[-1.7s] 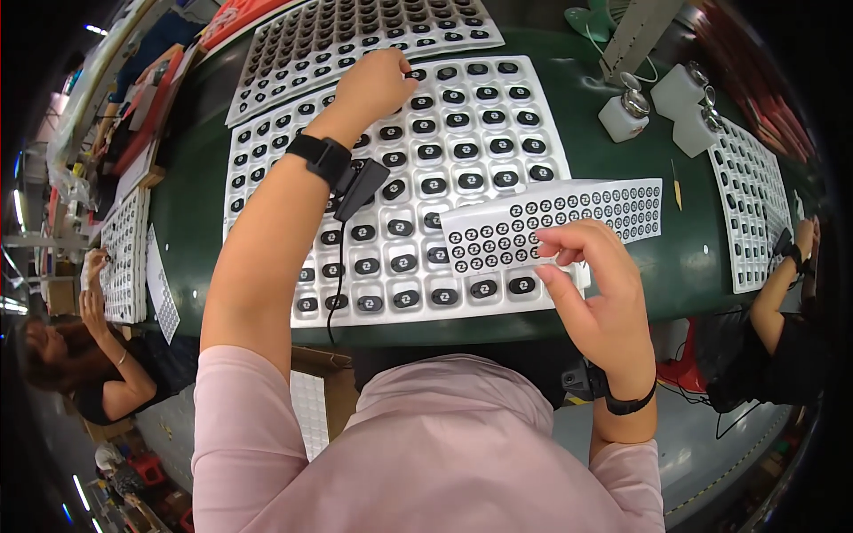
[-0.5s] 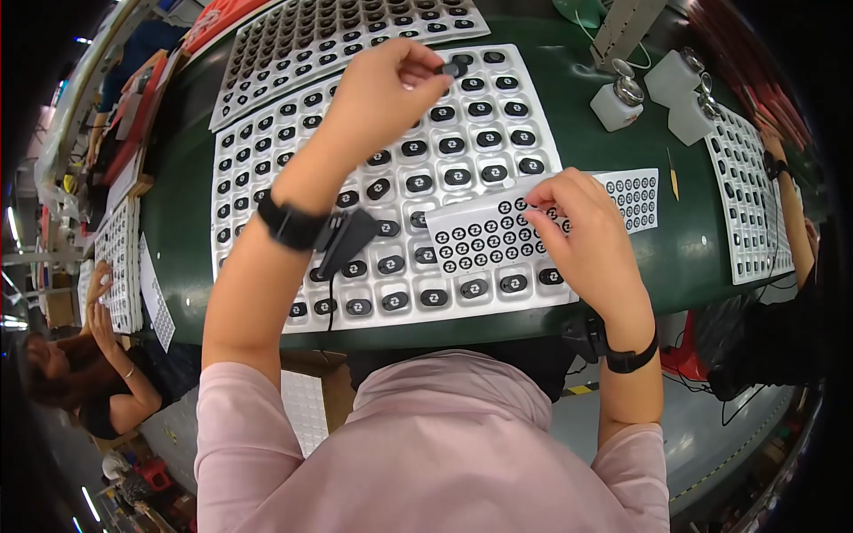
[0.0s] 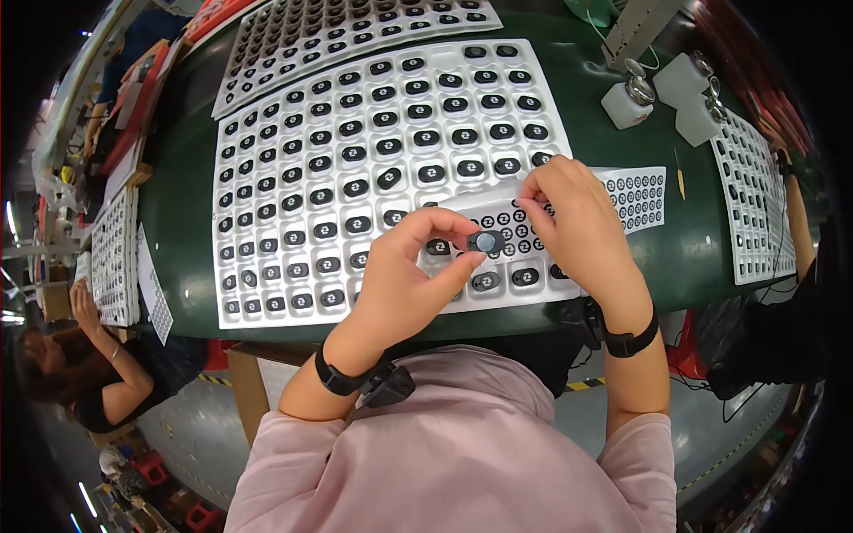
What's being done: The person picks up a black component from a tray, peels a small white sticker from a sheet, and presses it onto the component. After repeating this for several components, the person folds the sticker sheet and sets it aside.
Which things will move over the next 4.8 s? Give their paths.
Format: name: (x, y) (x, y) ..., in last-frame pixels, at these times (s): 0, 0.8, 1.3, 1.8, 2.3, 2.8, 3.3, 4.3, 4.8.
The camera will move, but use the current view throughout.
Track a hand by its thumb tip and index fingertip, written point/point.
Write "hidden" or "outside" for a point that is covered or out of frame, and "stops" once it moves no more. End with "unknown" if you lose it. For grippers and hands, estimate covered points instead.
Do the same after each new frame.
black oval component: (486, 241) (487, 285) (482, 288) (483, 291) (483, 289) (487, 277) (471, 148) hidden hidden
left hand: (473, 263)/(471, 228) (475, 299)/(473, 266) (469, 303)/(467, 272) (469, 306)/(468, 274) (466, 303)/(465, 272) (473, 293)/(467, 263) (461, 168)/(450, 143) (468, 60)/(457, 47) (484, 55)/(470, 43)
right hand: (530, 202)/(539, 194) (519, 282)/(524, 278) (507, 287)/(514, 281) (507, 289)/(514, 283) (506, 288)/(512, 280) (495, 268)/(486, 256) (560, 229)/(554, 214) (604, 243)/(608, 243) (554, 204)/(560, 195)

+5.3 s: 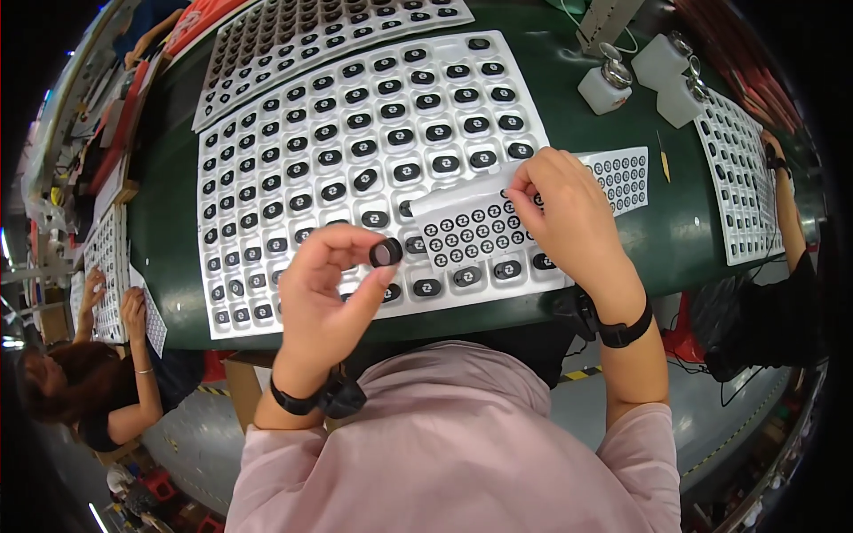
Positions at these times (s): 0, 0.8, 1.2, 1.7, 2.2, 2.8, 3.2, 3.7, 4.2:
black oval component: (385, 252) (468, 292) (466, 294) (466, 292) (465, 289) (462, 288) (493, 248) (442, 46) hidden
left hand: (390, 274)/(378, 236) (458, 308)/(460, 274) (454, 311)/(455, 276) (456, 309)/(456, 275) (454, 307)/(454, 272) (457, 297)/(457, 268) (475, 253)/(482, 225) (441, 58)/(432, 46) (455, 50)/(449, 40)
right hand: (520, 193)/(530, 188) (495, 286)/(503, 281) (485, 289)/(499, 281) (488, 287)/(501, 284) (486, 284)/(500, 283) (472, 273)/(474, 276) (511, 237)/(514, 225) (582, 227)/(581, 213) (600, 238)/(599, 228)

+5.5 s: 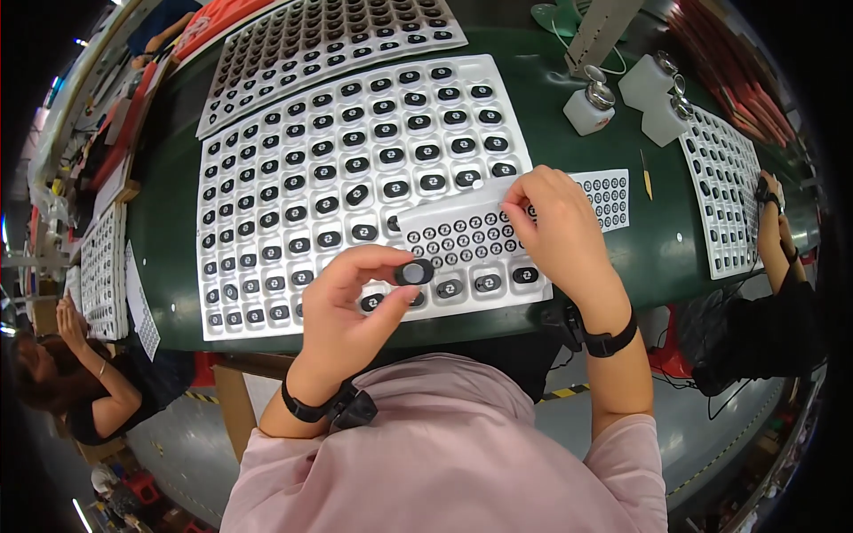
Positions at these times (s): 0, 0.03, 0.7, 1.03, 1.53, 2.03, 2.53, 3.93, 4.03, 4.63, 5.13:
black oval component: (414, 272) (418, 272) (455, 286) (457, 289) (461, 292) (458, 293) (459, 289) (468, 66) (472, 68) stops
white sticker sheet: (520, 219) (520, 217) (519, 210) (519, 210) (519, 210) (519, 210) (519, 210) (519, 210) (519, 210) (521, 219) (584, 201)
left hand: (414, 294)/(405, 256) (417, 294)/(408, 256) (441, 310)/(443, 270) (443, 304)/(445, 269) (443, 316)/(447, 276) (445, 310)/(449, 276) (442, 306)/(444, 274) (461, 74)/(455, 65) (463, 76)/(456, 66) (464, 40)/(447, 41) (246, 291)/(241, 289)
right hand: (514, 207)/(523, 203) (514, 207)/(524, 204) (467, 282)/(476, 278) (473, 283)/(480, 280) (478, 287)/(484, 281) (478, 288)/(485, 283) (464, 271)/(478, 279) (598, 272)/(597, 287) (607, 275)/(605, 292) (584, 215)/(577, 162) (657, 215)/(652, 175)

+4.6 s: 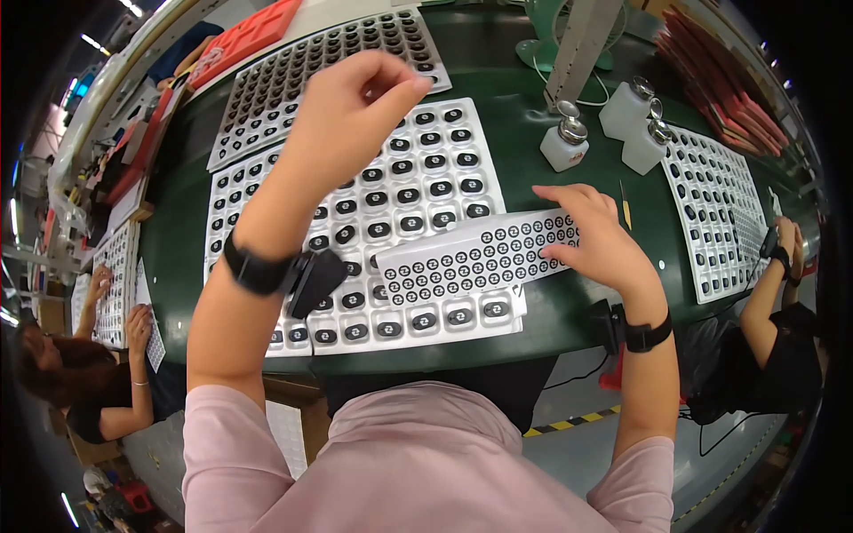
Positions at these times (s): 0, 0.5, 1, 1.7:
white sticker sheet: (493, 256) (558, 235) (619, 236) (591, 252)
white tray of components: (357, 225) (357, 225) (357, 225) (339, 240)
left hand: (426, 93)/(413, 94) (243, 315)/(238, 313) (253, 332)/(246, 321) (230, 341)/(210, 330)
right hand: (556, 249)/(547, 198) (634, 243)/(626, 204) (674, 249)/(669, 216) (523, 328)/(538, 270)

